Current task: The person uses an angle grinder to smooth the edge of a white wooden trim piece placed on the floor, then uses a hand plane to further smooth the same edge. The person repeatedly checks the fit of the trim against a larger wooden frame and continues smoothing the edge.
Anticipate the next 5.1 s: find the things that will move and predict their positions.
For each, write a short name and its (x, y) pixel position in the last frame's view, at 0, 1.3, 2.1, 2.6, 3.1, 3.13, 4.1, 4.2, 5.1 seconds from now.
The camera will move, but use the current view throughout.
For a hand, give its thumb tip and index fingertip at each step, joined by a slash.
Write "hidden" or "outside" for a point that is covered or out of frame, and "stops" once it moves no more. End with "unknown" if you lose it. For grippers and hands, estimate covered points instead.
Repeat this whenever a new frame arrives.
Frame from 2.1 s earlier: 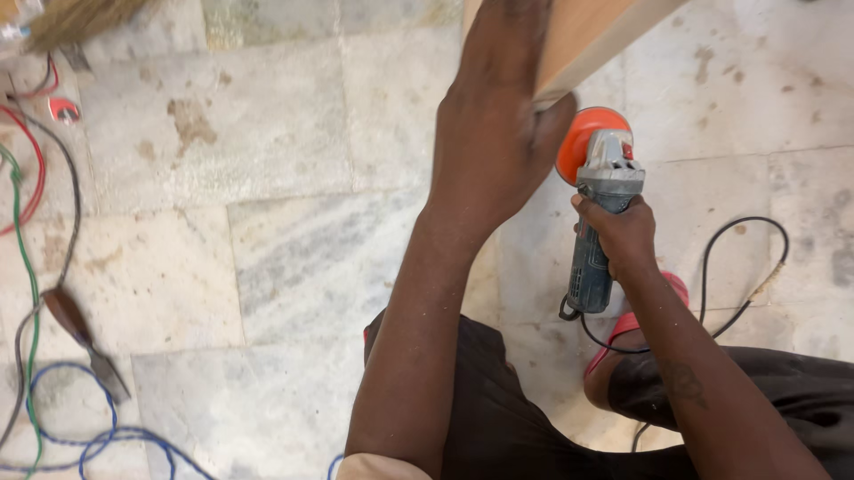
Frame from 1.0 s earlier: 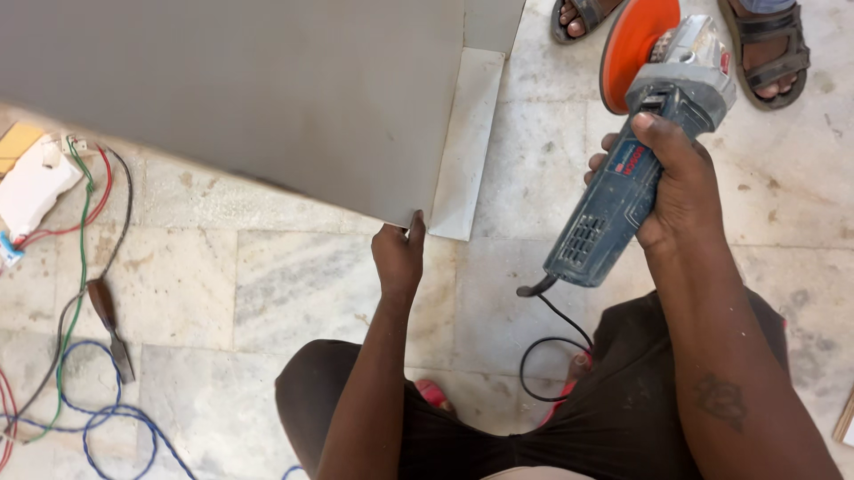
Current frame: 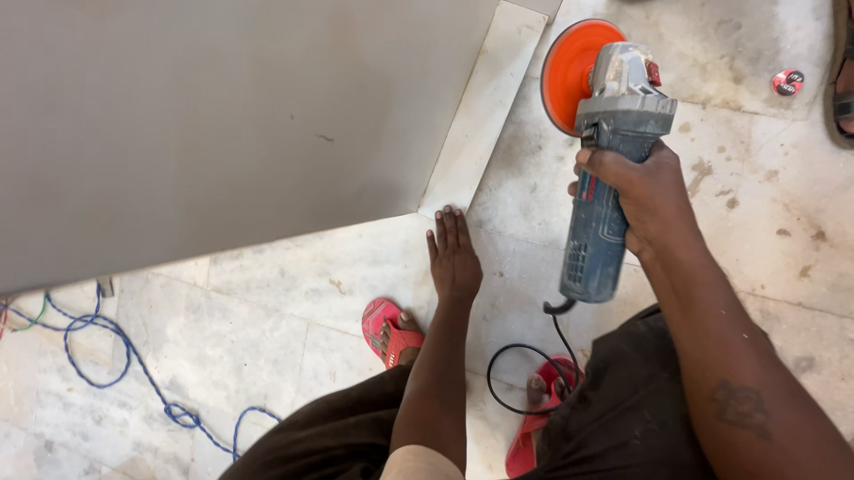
angle grinder with orange disc: (611, 157) (536, 216) (533, 216) (562, 201) (649, 203) (650, 200) (656, 167) (661, 163) (703, 196)
left hand: (463, 251)/(456, 214) (414, 189)/(410, 185) (412, 185)/(407, 182) (411, 187)/(408, 182) (401, 208)/(375, 207) (408, 212)/(381, 214) (611, 279)/(600, 225) (588, 269)/(575, 224) (458, 230)/(448, 222)
right hand: (586, 159)/(592, 142) (529, 243)/(547, 212) (527, 242)/(545, 212) (547, 221)/(546, 206) (684, 193)/(632, 197) (685, 193)/(633, 194) (623, 195)/(641, 188) (629, 190)/(650, 181) (652, 293)/(638, 282)

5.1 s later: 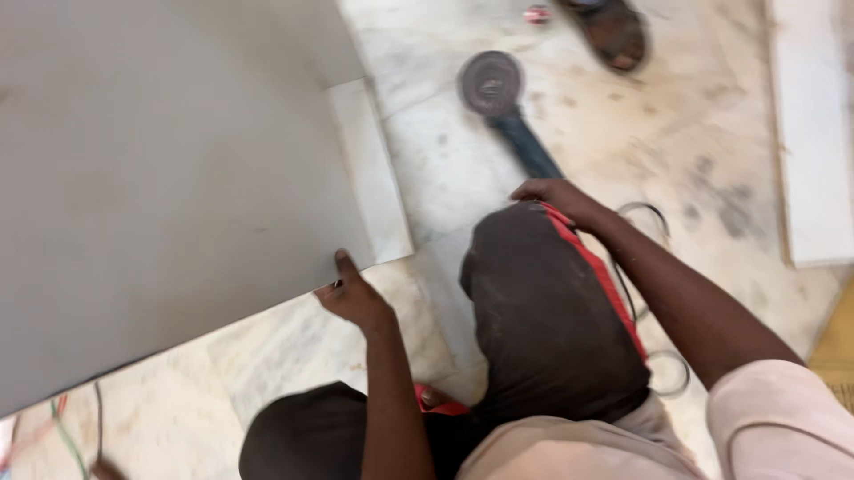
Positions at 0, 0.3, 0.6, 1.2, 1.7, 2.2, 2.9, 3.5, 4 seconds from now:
red and black hand plane: hidden outside outside outside (716, 438) (556, 261) (447, 179) (422, 198) (416, 182)
left hand: (347, 258)/(339, 257) (473, 279)/(475, 276) (631, 334)/(626, 337) outside outside/(715, 465) (549, 292)/(549, 270) (417, 225)/(383, 212) (382, 235)/(389, 193) (375, 235)/(391, 198)
right hand: (521, 198)/(511, 197) (637, 300)/(632, 286) (703, 476)/outside outside outside/(798, 460) (622, 318)/(601, 244) (443, 201)/(456, 159) (418, 209)/(436, 175) (412, 191)/(429, 154)

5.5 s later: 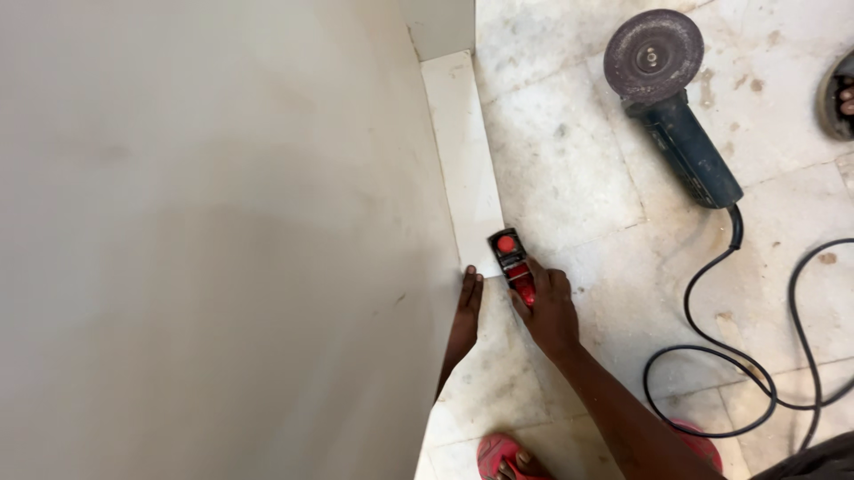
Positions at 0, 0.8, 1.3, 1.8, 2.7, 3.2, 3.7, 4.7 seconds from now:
red and black hand plane: (514, 265) (507, 229) (499, 213) (510, 231) (509, 251) (495, 208) (488, 189) (492, 124)
left hand: (468, 306)/(477, 274) (473, 275)/(468, 275) (465, 273)/(462, 270) (465, 271)/(457, 270) (448, 289)/(446, 270) stops
right hand: (512, 285)/(534, 247) (506, 261)/(526, 215) (495, 238)/(515, 200) (510, 262)/(527, 218) (501, 279)/(525, 232) (491, 239)/(514, 194) (482, 218)/(505, 173) (489, 157)/(509, 109)

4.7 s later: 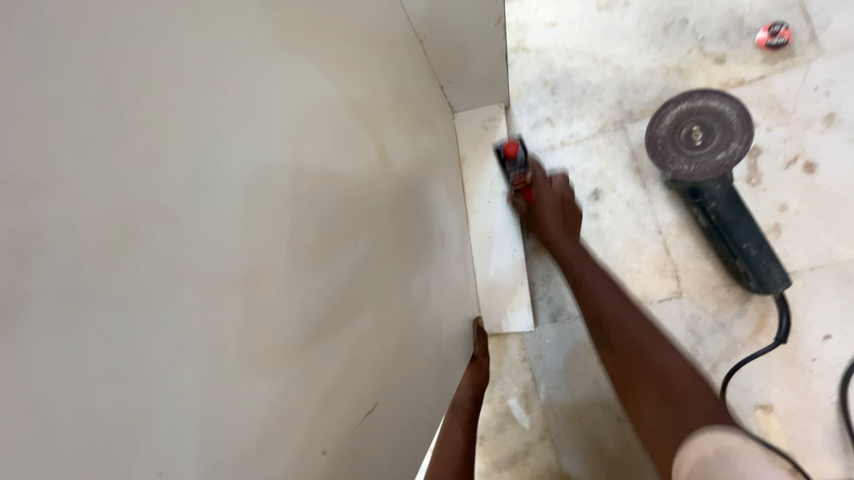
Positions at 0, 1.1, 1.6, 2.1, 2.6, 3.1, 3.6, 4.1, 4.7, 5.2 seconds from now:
red and black hand plane: (516, 171) (514, 229) (499, 182) (507, 176) (515, 221) (545, 305) (569, 296) (547, 290) (540, 290) (571, 324)
left hand: (476, 331)/(474, 310) (479, 328)/(476, 306) (480, 326)/(477, 304) (479, 329)/(477, 308) (476, 324)/(480, 302) (487, 319)/(479, 296) (495, 325)/(480, 323) (497, 317)/(486, 321) (494, 318)/(491, 311) (506, 337)/(478, 323)
right hand: (514, 202)/(534, 158) (511, 258)/(531, 216) (501, 208)/(512, 161) (504, 209)/(522, 163) (518, 253)/(529, 204) (547, 335)/(561, 285) (586, 327)/(569, 276) (573, 323)/(549, 274) (554, 325)/(553, 275) (585, 327)/(569, 317)

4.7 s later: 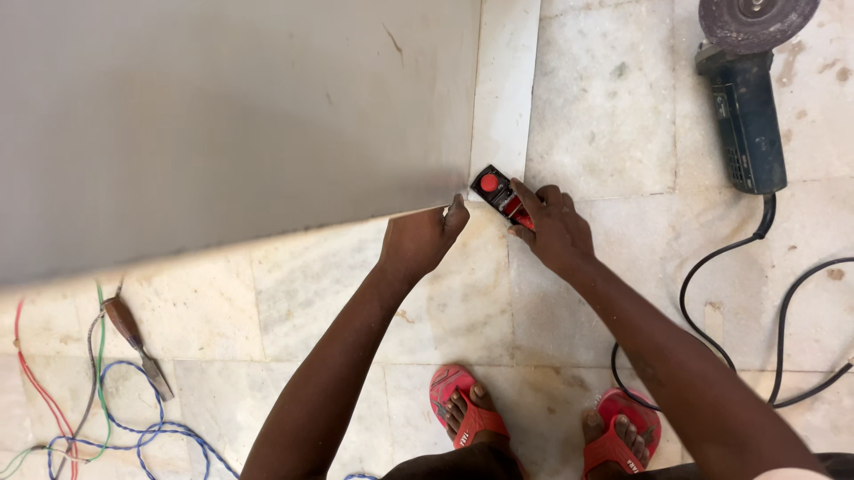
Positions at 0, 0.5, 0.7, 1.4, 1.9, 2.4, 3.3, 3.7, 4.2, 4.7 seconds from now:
red and black hand plane: (504, 197) (529, 230) (527, 238) (512, 233) (514, 248) (551, 213) (563, 225) (577, 230) (587, 231) (584, 223)
left hand: (460, 203)/(457, 200) (469, 225)/(442, 210) (461, 209)/(436, 212) (328, 210)/(282, 225) (291, 224)/(245, 249) (457, 206)/(432, 193) (477, 208)/(465, 215) (472, 225)/(450, 212) (437, 253)/(383, 206) (267, 297)/(311, 342)
right hand: (511, 233)/(520, 184) (542, 233)/(527, 226) (524, 254)/(528, 235) (506, 273)/(519, 208) (510, 282)/(525, 216) (542, 243)/(561, 194) (560, 229)/(560, 226) (577, 229)/(571, 240) (579, 236)/(600, 224) (578, 222)/(600, 210)

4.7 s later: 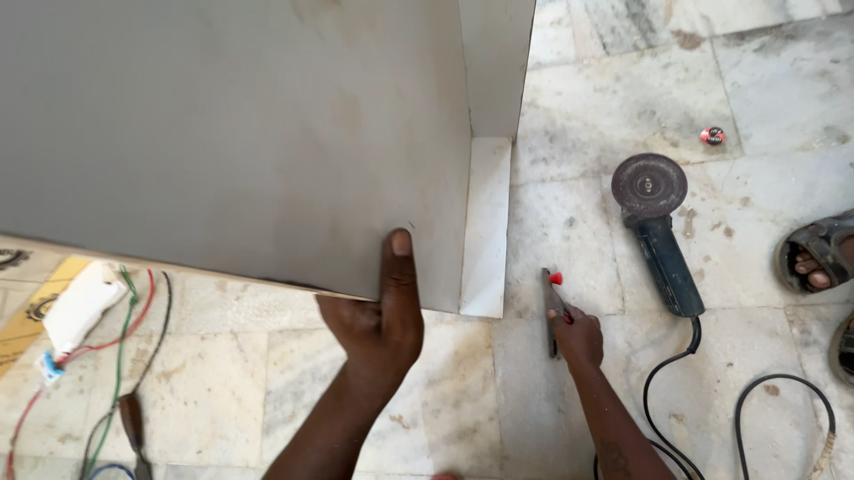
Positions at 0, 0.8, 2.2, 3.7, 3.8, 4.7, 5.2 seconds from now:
red and black hand plane: (552, 311) (525, 420) hidden hidden hidden hidden hidden
left hand: (396, 231)/(405, 266) (411, 263)/(377, 209) unknown

